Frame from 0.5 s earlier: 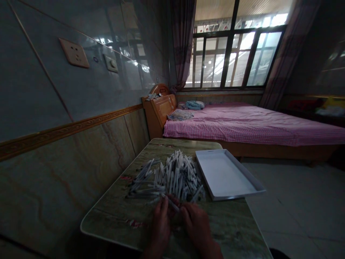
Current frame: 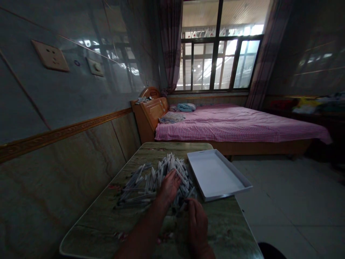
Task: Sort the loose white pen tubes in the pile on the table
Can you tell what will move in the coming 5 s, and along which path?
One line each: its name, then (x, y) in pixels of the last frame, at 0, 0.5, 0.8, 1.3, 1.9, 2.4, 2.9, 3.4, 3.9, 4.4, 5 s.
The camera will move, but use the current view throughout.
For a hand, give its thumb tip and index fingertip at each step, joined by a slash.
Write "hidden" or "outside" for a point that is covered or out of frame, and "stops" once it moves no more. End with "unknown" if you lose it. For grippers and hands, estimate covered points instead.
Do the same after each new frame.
white pen tube: hidden hidden hidden (136, 201) (155, 202) (163, 204) (166, 201) (171, 195) (164, 204) stops
left hand: (176, 170)/(175, 170) (162, 178)/(162, 173) (141, 192)/(142, 189) (139, 204)/(142, 201) (153, 195)/(152, 195) (155, 190)/(159, 192) (149, 185)/(152, 186) (157, 188)/(160, 184) (160, 199)/(161, 200) (161, 202)/(161, 202) (161, 202)/(162, 203)
right hand: (191, 202)/(184, 202) (188, 202)/(182, 204) (185, 203)/(180, 206) (184, 203)/(181, 207) (176, 212)/(171, 209) (171, 216)/(170, 226) (176, 212)/(173, 211) (179, 209)/(175, 203) (178, 207)/(177, 216) (178, 208)/(175, 212) (179, 207)/(175, 210)

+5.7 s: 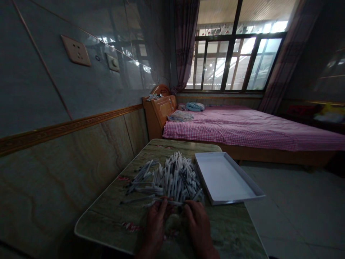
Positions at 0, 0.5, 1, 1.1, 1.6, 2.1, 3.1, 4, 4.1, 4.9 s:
white pen tube: (170, 202) (170, 203) (170, 203) (170, 203) (170, 202) (168, 200) (136, 195) (177, 167) hidden hidden
left hand: (168, 198)/(169, 199) (168, 199)/(168, 199) (168, 199)/(169, 200) (168, 198)/(168, 200) (168, 198)/(168, 200) (164, 196)/(165, 200) (140, 189)/(145, 197) (186, 171)/(184, 167) (184, 169)/(182, 165) (190, 208)/(194, 199)
right hand: (186, 205)/(183, 207) (187, 205)/(184, 209) (186, 206)/(183, 208) (186, 206)/(183, 204) (187, 205)/(184, 204) (192, 205)/(190, 202) (191, 203)/(189, 207) (200, 202)/(196, 197) (200, 202)/(196, 197) (206, 202)/(202, 197)

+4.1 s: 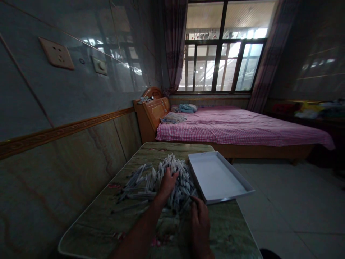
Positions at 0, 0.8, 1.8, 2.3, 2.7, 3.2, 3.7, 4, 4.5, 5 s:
left hand: (177, 171)/(175, 167) (184, 210)/(187, 201) (186, 201)/(190, 199) (193, 242)/(206, 230) unknown
right hand: (194, 203)/(190, 198) (199, 203)/(196, 198) (204, 204)/(201, 199) (210, 205)/(208, 201) (208, 205)/(206, 201) (175, 213)/(169, 211) (160, 216)/(154, 214) (166, 209)/(160, 208) (174, 198)/(170, 194) (171, 200)/(172, 205)

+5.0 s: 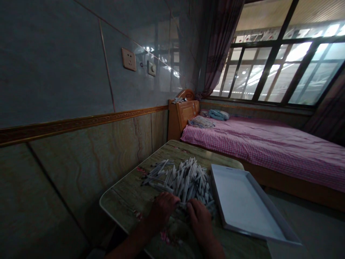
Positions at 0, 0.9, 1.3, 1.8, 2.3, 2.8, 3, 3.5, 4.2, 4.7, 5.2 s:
white pen tube: hidden (174, 188) (178, 195) (172, 188) (175, 191) (177, 193) (178, 194) (179, 194) (178, 194) (178, 193) (175, 191)
left hand: (176, 203)/(179, 203) (181, 193)/(184, 191) (184, 200)/(188, 197) (176, 191)/(179, 191) (177, 188)/(178, 188) (180, 190)/(179, 192) (180, 191)/(179, 194) (180, 191)/(179, 192) (180, 190)/(179, 195) (180, 191)/(179, 193) (177, 188)/(175, 192)
right hand: (188, 203)/(187, 209) (200, 197)/(199, 191) (193, 201)/(190, 203) (194, 201)/(191, 198) (191, 201)/(188, 207) (190, 201)/(189, 206) (191, 201)/(189, 205) (193, 200)/(191, 207) (192, 202)/(188, 199) (192, 201)/(189, 202) (194, 201)/(191, 200)

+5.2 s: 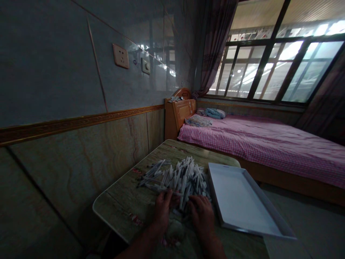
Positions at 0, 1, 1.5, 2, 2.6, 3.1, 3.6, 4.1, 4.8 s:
white pen tube: (172, 192) (175, 195) (174, 194) (159, 201) (175, 185) hidden hidden hidden hidden
left hand: (173, 188)/(172, 193) (175, 190)/(174, 193) (173, 189)/(172, 193) (165, 201)/(166, 205) (177, 181)/(179, 185) (169, 193)/(170, 192) (172, 208)/(174, 194) (163, 208)/(163, 192) (154, 191)/(159, 185)
right hand: (191, 201)/(188, 200) (189, 202)/(187, 200) (190, 200)/(190, 205) (198, 197)/(198, 202) (195, 198)/(196, 206) stops

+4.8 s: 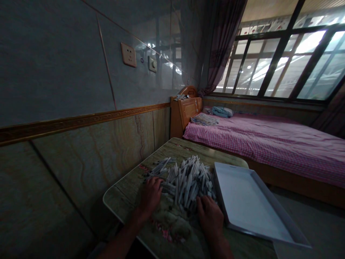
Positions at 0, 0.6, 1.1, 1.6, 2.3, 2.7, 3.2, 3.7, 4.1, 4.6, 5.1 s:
white pen tube: hidden (157, 184) (169, 190) (171, 193) stops
left hand: (160, 188)/(164, 182) (157, 187)/(158, 188) (169, 184)/(172, 190) (173, 194)/(172, 191) (175, 193)/(174, 194) stops
right hand: (199, 196)/(200, 207) (198, 197)/(199, 206) (197, 197)/(198, 207) (187, 205)/(187, 213) (187, 204)/(185, 208) (187, 204)/(186, 208) (188, 203)/(186, 205) (189, 202)/(188, 210) (190, 201)/(188, 210) (203, 197)/(201, 196) (205, 196)/(202, 193)

